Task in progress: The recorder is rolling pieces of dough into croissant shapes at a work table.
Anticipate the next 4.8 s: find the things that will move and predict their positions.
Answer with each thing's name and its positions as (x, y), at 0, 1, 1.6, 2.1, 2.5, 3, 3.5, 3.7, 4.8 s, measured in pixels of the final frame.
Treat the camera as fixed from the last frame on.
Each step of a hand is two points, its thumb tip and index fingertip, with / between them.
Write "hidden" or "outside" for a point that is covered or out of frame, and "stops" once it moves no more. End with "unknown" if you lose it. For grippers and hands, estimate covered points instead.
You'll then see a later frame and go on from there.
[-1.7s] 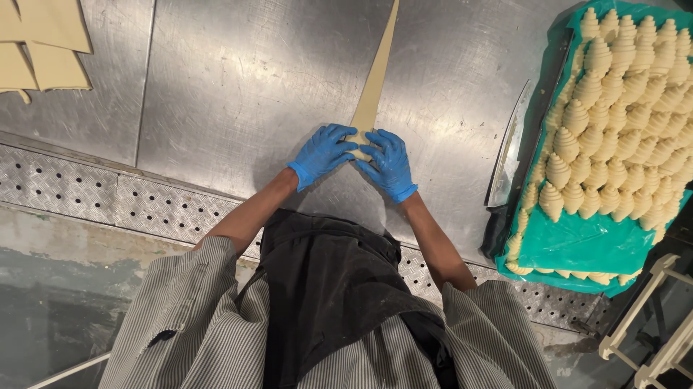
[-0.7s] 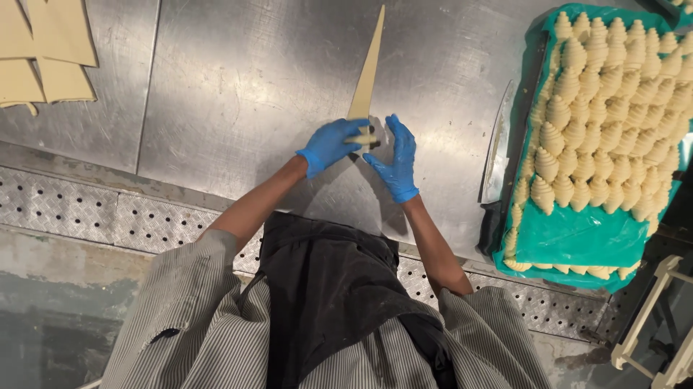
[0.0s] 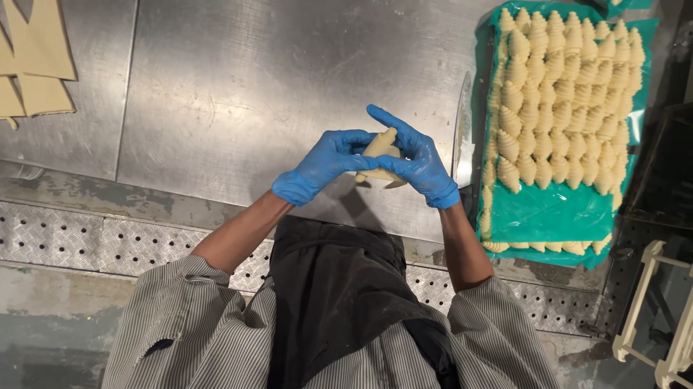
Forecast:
dough triangle rolled into a croissant: (380, 158) (398, 183) (406, 183) (412, 186) (417, 185) (413, 186) (417, 188) stops
left hand: (371, 163)/(380, 143) (389, 180)/(399, 160) (400, 185)/(409, 165) (401, 182)/(415, 166) (406, 189)/(419, 169) (408, 191)/(418, 167) (411, 196)/(423, 169) (409, 190)/(420, 169) (412, 190)/(428, 172)
right hand: (378, 162)/(379, 110) (410, 196)/(406, 133) (417, 196)/(416, 131) (425, 197)/(427, 134) (428, 198)/(432, 134) (430, 198)/(439, 136) (432, 198)/(439, 136) (432, 199)/(442, 138) (433, 194)/(447, 138)

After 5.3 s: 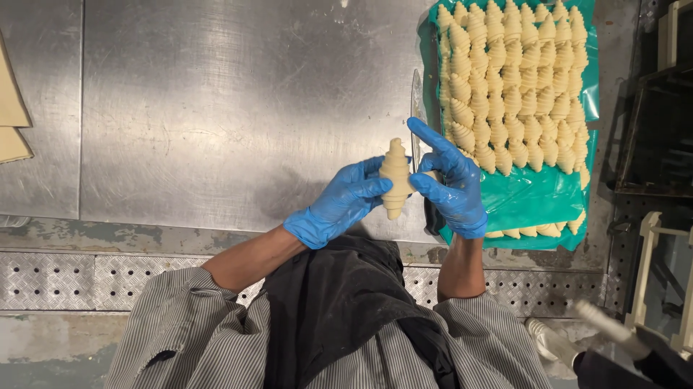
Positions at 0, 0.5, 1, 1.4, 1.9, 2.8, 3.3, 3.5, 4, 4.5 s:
dough triangle rolled into a croissant: (395, 178) (395, 176) (400, 175) (402, 171) (401, 173) (412, 166) (413, 167) (424, 168) (452, 180) (474, 191)
left hand: (386, 183)/(398, 160) (388, 185)/(405, 159) (390, 185)/(403, 157) (389, 187)/(398, 156) (391, 187)/(400, 161) (394, 186)/(404, 159) (399, 190)/(407, 159) (401, 191)/(406, 160) (408, 202)/(415, 176) (434, 198)/(440, 185)
right hand: (408, 182)/(416, 127) (407, 179)/(416, 125) (411, 179)/(424, 128) (413, 180)/(429, 129) (412, 178)/(429, 129) (417, 176)/(435, 131) (416, 177)/(435, 133) (422, 180)/(441, 137) (421, 196)/(434, 162) (449, 203)/(438, 198)

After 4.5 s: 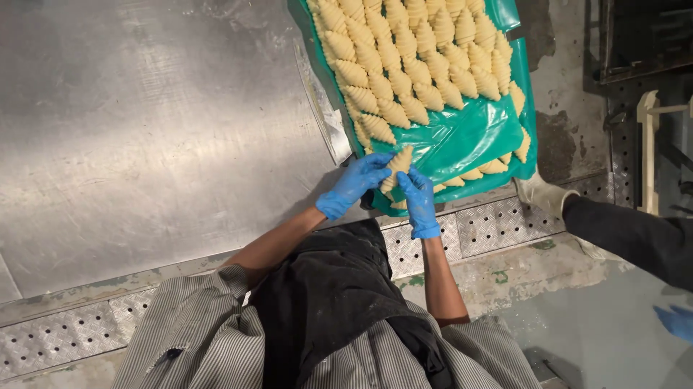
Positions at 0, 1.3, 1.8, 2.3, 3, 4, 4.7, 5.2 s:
dough triangle rolled into a croissant: outside outside outside outside outside (188, 226) (190, 226) (220, 210)
flat dough triangle: hidden hidden outside outside (239, 148) (304, 169) (338, 43) (342, 66)
left hand: (386, 172)/(390, 156) (208, 171)/(200, 160) (12, 211)/outside outside (159, 196)/(146, 167) (248, 197)/(248, 181) (227, 211)/(227, 208) (242, 224)/(246, 217)
right hand: (400, 174)/(392, 171) (388, 179)/(413, 161) unknown

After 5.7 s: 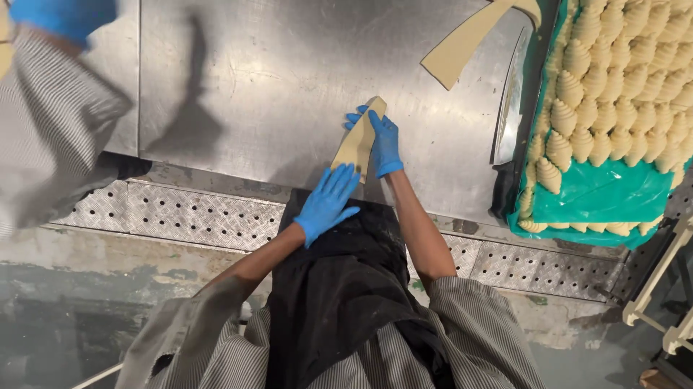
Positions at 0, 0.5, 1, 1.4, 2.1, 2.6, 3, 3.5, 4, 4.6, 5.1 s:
dough triangle rolled into a croissant: (357, 146) (359, 134) (362, 99) (359, 76) (370, 82) (365, 101) (363, 101) (362, 100) (362, 94) (361, 93) (358, 97)
left hand: (355, 208)/(354, 178) (371, 203)/(364, 163) (373, 199)/(366, 159) (374, 196)/(365, 155) (363, 174)/(337, 129) (354, 210)/(346, 165) (356, 206)/(351, 161) (356, 207)/(356, 159) (357, 205)/(358, 156) (359, 202)/(358, 149) (353, 159)/(356, 139)
right hand: (368, 113)/(356, 110) (365, 92)/(354, 90) outside/(357, 2) outside (397, 91)/(409, 62) (360, 200)/(371, 168) (353, 196)/(365, 164) (351, 189)/(360, 156) (352, 186)/(362, 151) (353, 180)/(361, 146) (366, 159)/(361, 148)

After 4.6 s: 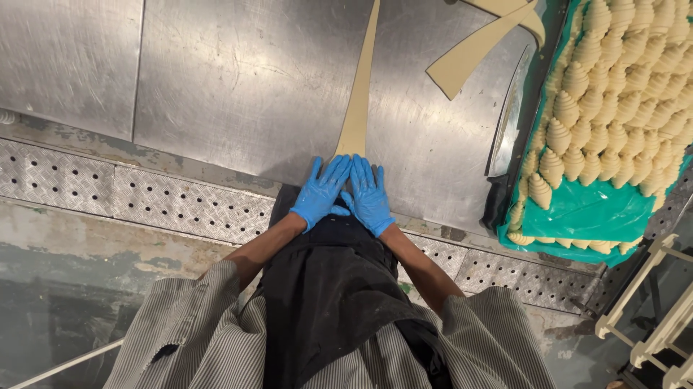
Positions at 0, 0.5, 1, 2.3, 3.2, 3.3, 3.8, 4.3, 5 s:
dough triangle rolled into a croissant: (357, 108) (354, 113) (351, 115) (350, 118) (349, 119) (350, 120) (383, 172) (404, 208) (446, 241)
left hand: (346, 215)/(349, 164) (344, 172)/(349, 153) (341, 172)/(347, 159) (342, 167)/(346, 154) (346, 161)/(362, 142) (347, 155)/(365, 131) (368, 163)/(380, 154) (386, 209)/(398, 184) (438, 243)/(457, 218)
right hand: (342, 193)/(353, 161) (356, 173)/(352, 163) (349, 173)/(347, 163) (349, 167)/(347, 153) (351, 162)/(357, 142) (356, 162)/(368, 135) (386, 184)/(394, 125) (407, 233)/(418, 158) (456, 271)/(485, 192)

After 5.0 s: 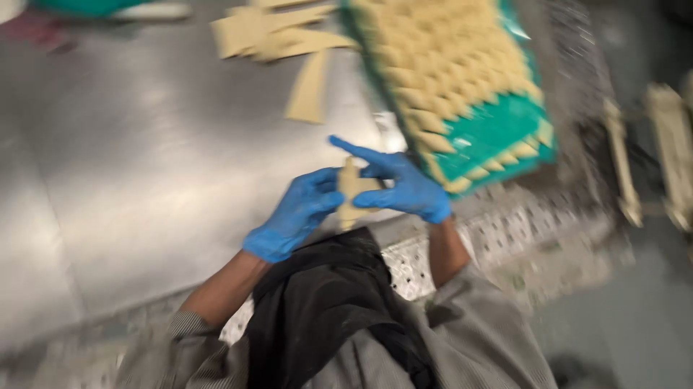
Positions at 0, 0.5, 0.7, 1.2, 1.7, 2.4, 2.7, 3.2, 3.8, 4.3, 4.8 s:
dough triangle rolled into a croissant: (352, 194) (395, 193) (398, 200) (395, 193) (362, 188) (343, 191) stops
left hand: (342, 198)/(353, 175) (377, 191)/(385, 180) (375, 194)/(381, 185) (382, 196)/(392, 178) (357, 202)/(362, 178) (340, 201)/(341, 174) (340, 200)/(343, 171) (341, 202)/(348, 172) stops
right hand: (356, 206)/(340, 139) (413, 205)/(411, 146) (423, 214)/(428, 151) (401, 210)/(396, 146) (366, 205)/(349, 139) (356, 202)/(338, 140) (356, 201)/(335, 141) (352, 197)/(338, 137) (354, 196)/(339, 134) (360, 195)/(342, 131) (356, 200)/(341, 133)

